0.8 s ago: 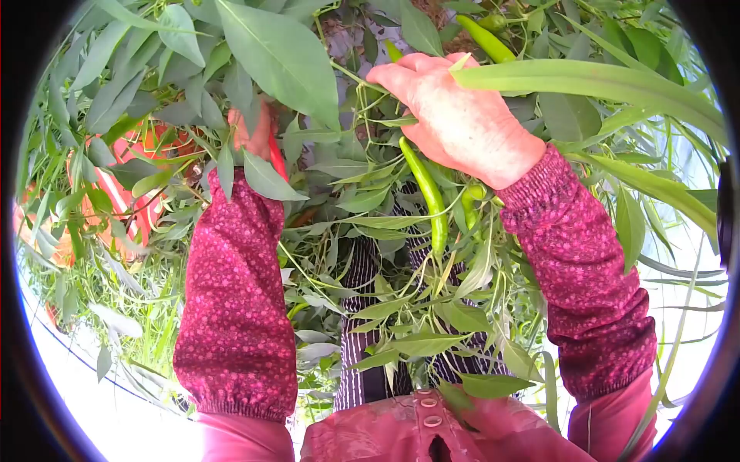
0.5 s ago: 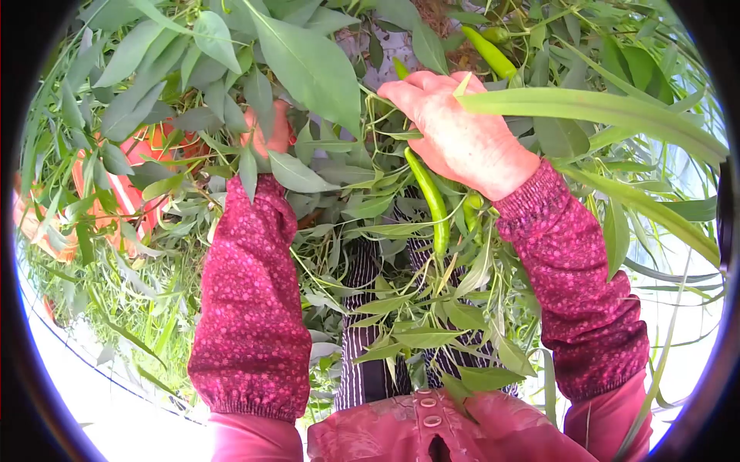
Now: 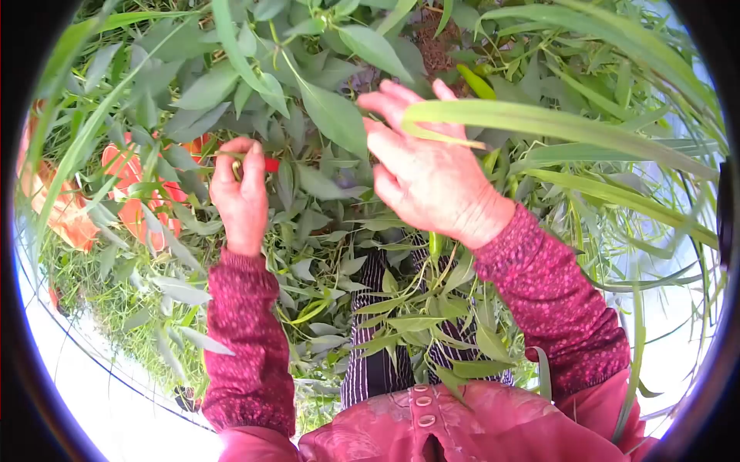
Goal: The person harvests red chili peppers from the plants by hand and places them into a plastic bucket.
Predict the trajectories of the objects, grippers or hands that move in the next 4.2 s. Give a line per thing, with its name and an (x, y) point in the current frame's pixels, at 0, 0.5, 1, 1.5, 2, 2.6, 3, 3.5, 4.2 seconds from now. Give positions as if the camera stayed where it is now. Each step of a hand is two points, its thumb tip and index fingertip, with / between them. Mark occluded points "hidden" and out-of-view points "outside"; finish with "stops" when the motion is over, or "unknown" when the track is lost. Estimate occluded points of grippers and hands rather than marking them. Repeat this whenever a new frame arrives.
bunch of red chili peppers: (266, 165) (390, 217) (429, 158) (414, 181) (416, 185) (435, 153) (485, 157) (591, 129) (452, 183)
single red chili pepper: hidden hidden (324, 64) hidden hidden (412, 117) (505, 92) (613, 86) hidden
left hand: (256, 148)/(255, 147) (362, 152)/(365, 152) (290, 82)/(297, 64) (303, 96)/(299, 94) (320, 82)/(322, 76) (368, 133)/(379, 115) (318, 72)/(327, 54) (398, 214)/(390, 215) (353, 261)/(356, 251)
right hand: (392, 167)/(366, 126) (365, 212)/(344, 185) (416, 126)/(406, 114) (394, 158)/(387, 151) (395, 167)/(387, 148) (434, 107)/(422, 101) (498, 108)/(465, 90) (615, 95)/(584, 67) (441, 197)/(413, 166)

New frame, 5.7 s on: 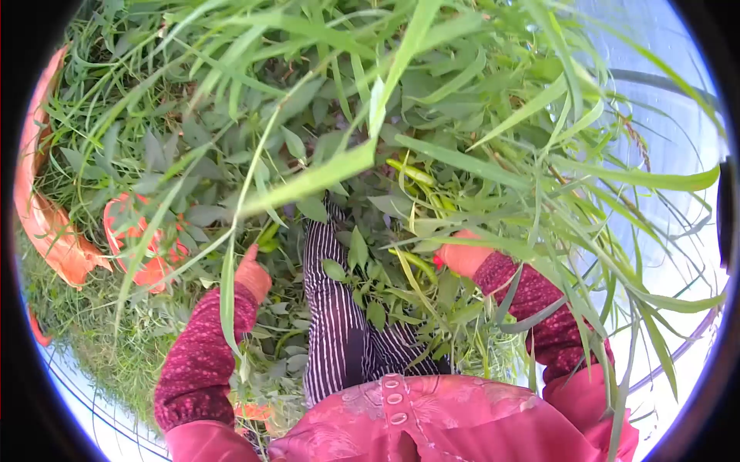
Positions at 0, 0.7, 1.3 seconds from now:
bunch of red chili peppers: (439, 259) (473, 269) (257, 198)
left hand: (252, 288)/(247, 291) (231, 170)/(226, 161) (294, 268)/(266, 250)
right hand: (441, 248)/(442, 247) (478, 272)/(479, 266) (272, 193)/(264, 182)

